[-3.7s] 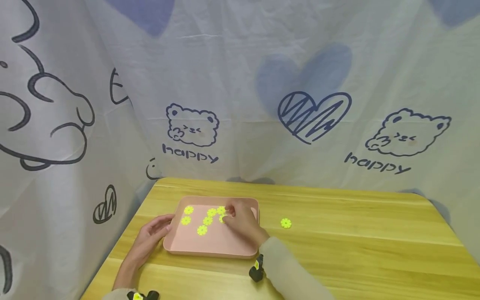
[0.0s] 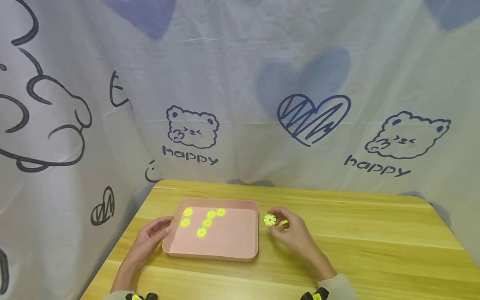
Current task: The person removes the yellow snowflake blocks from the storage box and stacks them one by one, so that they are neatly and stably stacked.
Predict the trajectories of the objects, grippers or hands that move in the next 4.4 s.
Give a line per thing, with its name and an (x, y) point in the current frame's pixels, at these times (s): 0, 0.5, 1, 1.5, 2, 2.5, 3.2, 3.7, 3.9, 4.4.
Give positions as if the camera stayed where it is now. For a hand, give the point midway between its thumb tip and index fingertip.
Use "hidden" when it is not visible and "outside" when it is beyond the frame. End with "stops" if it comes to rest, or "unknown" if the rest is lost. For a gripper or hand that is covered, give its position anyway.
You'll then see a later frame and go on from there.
yellow snowflake block: (270, 220) (279, 221) (286, 221) stops
right hand: (267, 216) (274, 218) (281, 219) stops

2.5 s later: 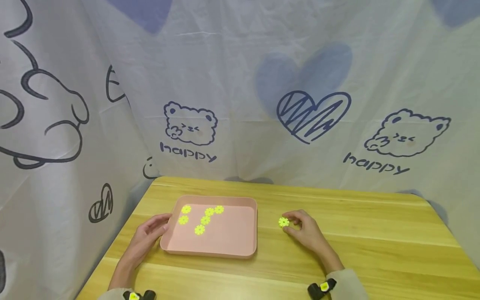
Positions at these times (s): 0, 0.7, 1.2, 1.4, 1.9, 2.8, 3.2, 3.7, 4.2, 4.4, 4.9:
right hand: (279, 218) (279, 218) (279, 219) (279, 219) (279, 218) (279, 218) (280, 218) (283, 209) (259, 211) (249, 212) (228, 206)

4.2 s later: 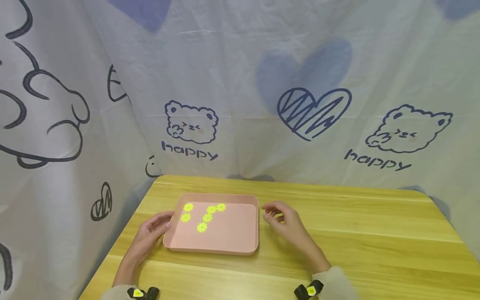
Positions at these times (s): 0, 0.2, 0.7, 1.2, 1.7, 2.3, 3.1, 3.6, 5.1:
yellow snowflake block: (221, 207) (221, 207) (221, 207) (221, 207) (220, 214) (221, 219) (229, 219) (237, 219) (271, 217)
right hand: (261, 209) (250, 209) (230, 204) (221, 204) (219, 210) (221, 215) (228, 214) (235, 215) (268, 214)

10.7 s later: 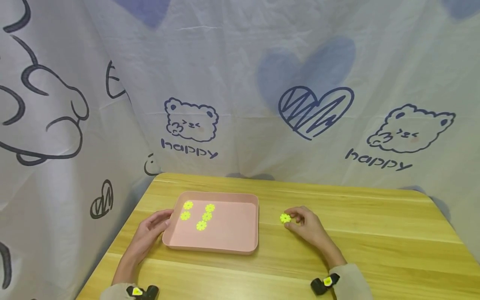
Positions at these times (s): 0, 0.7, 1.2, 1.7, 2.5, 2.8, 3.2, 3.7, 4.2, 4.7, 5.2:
yellow snowflake block: (201, 225) (201, 225) (201, 225) (201, 225) (201, 225) (201, 225) (201, 225) (201, 226) (203, 228) (214, 224) (226, 219)
right hand: (281, 215) (281, 215) (282, 215) (280, 207) (237, 214) (222, 216) (208, 218) (203, 221) (206, 225) (214, 217) (225, 216)

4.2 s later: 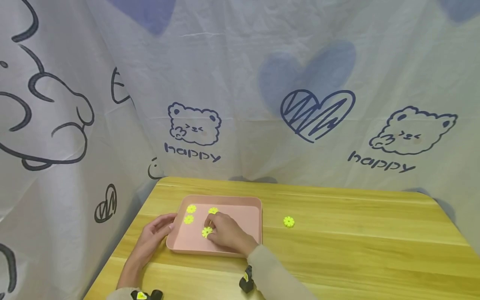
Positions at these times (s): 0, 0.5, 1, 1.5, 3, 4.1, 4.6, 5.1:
yellow snowflake block: (206, 232) (217, 227) (229, 222) (242, 220) (289, 216) (290, 220) stops
right hand: (209, 228) (217, 221) (229, 219) (242, 218) (285, 214) stops

